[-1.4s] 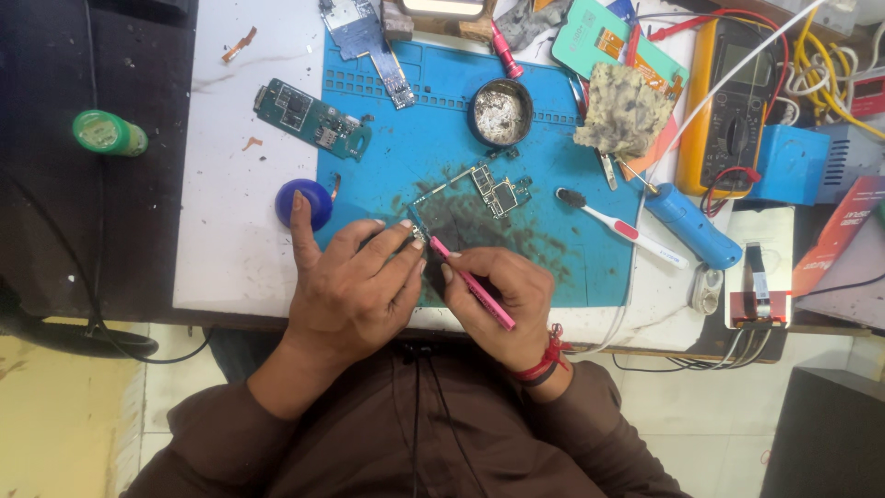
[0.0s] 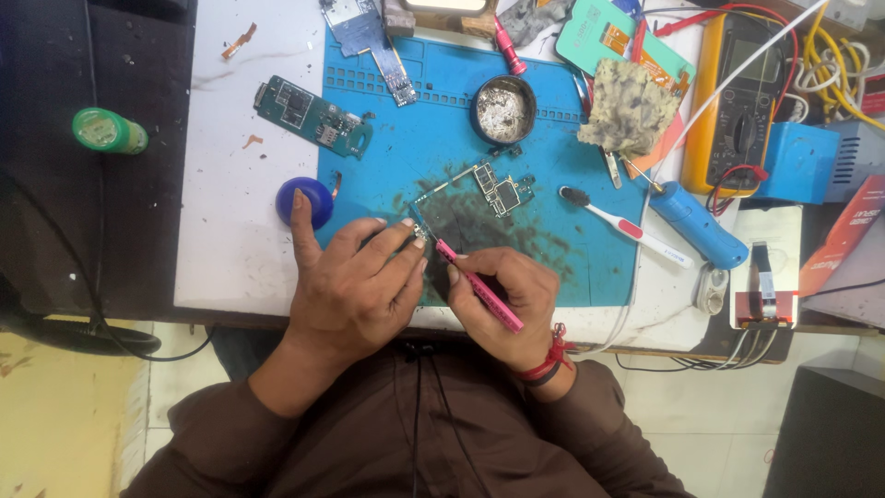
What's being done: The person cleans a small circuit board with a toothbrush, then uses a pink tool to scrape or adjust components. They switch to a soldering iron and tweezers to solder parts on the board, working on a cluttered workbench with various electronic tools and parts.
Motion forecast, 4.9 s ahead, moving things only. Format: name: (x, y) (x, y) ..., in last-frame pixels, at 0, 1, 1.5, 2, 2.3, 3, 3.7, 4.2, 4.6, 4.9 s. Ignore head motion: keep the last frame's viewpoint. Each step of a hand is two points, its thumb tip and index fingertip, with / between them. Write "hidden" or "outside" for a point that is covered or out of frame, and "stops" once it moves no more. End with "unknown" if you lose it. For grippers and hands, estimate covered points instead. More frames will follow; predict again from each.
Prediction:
pink utility knife: (478, 285) (479, 289) (479, 288) (483, 317) (494, 334) (614, 185) (602, 199) stops
black-handled soldering iron: hidden hidden hidden hidden hidden hidden (547, 270) (583, 374) (514, 316) (509, 321)
left hand: (424, 262)/(419, 238) (423, 261)/(417, 239) (423, 262)/(419, 240) (423, 313)/(416, 295) (425, 345)/(408, 335) outside (528, 450)/(563, 374) (409, 295)/(409, 280) (413, 259)/(415, 242) (415, 260)/(417, 238)
right hand: (455, 272)/(463, 268) (457, 270)/(465, 268) (456, 271)/(466, 267) (457, 325)/(456, 310) (481, 346)/(482, 330) (569, 250)/(615, 222) (526, 246)/(540, 228) (556, 326)/(551, 314) (477, 286)/(487, 274) (471, 288)/(481, 280)

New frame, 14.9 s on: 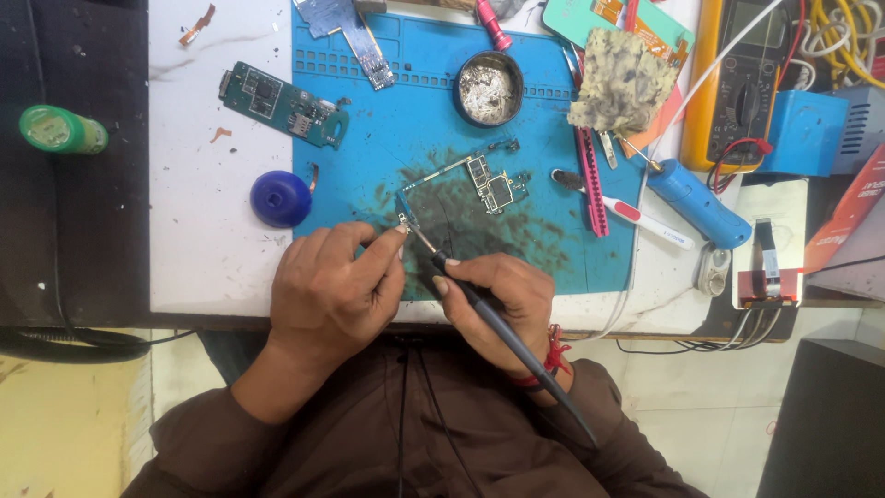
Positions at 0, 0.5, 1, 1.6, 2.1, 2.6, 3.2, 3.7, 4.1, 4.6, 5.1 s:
black-handled soldering iron: (488, 314) (500, 300) (469, 250) (485, 256) (538, 281) (631, 187) (631, 183) (708, 294) (564, 338) (482, 270) (477, 254)
L-shaped phone circuit board: (478, 172) (478, 172) (429, 257) (435, 245) (466, 258) (476, 254) (468, 246) (447, 242) (423, 249) stops
red and silver tweezers: (607, 145) (607, 145) (607, 145) (607, 145) (607, 145) (611, 145) (616, 145) (552, 229) (490, 311) (309, 170) (330, 175)
left hand: (394, 253)/(399, 229) (396, 252)/(395, 234) (400, 252)/(396, 227) (411, 264)/(396, 228) (418, 273)/(400, 231) (473, 311)/(474, 260) (468, 305)/(456, 250) (454, 303)/(441, 242) (462, 317)/(468, 288) (367, 171)/(346, 157) (377, 172)/(360, 163)
right hand: (444, 280)/(454, 266) (454, 272)/(461, 243) (444, 235)/(454, 181) (465, 227)/(481, 201) (509, 232)/(524, 212) (615, 161)/(637, 145) (625, 148)/(642, 145) (664, 233)/(717, 248) (502, 327)/(547, 318) (443, 238)/(455, 218) (434, 227)/(444, 209)

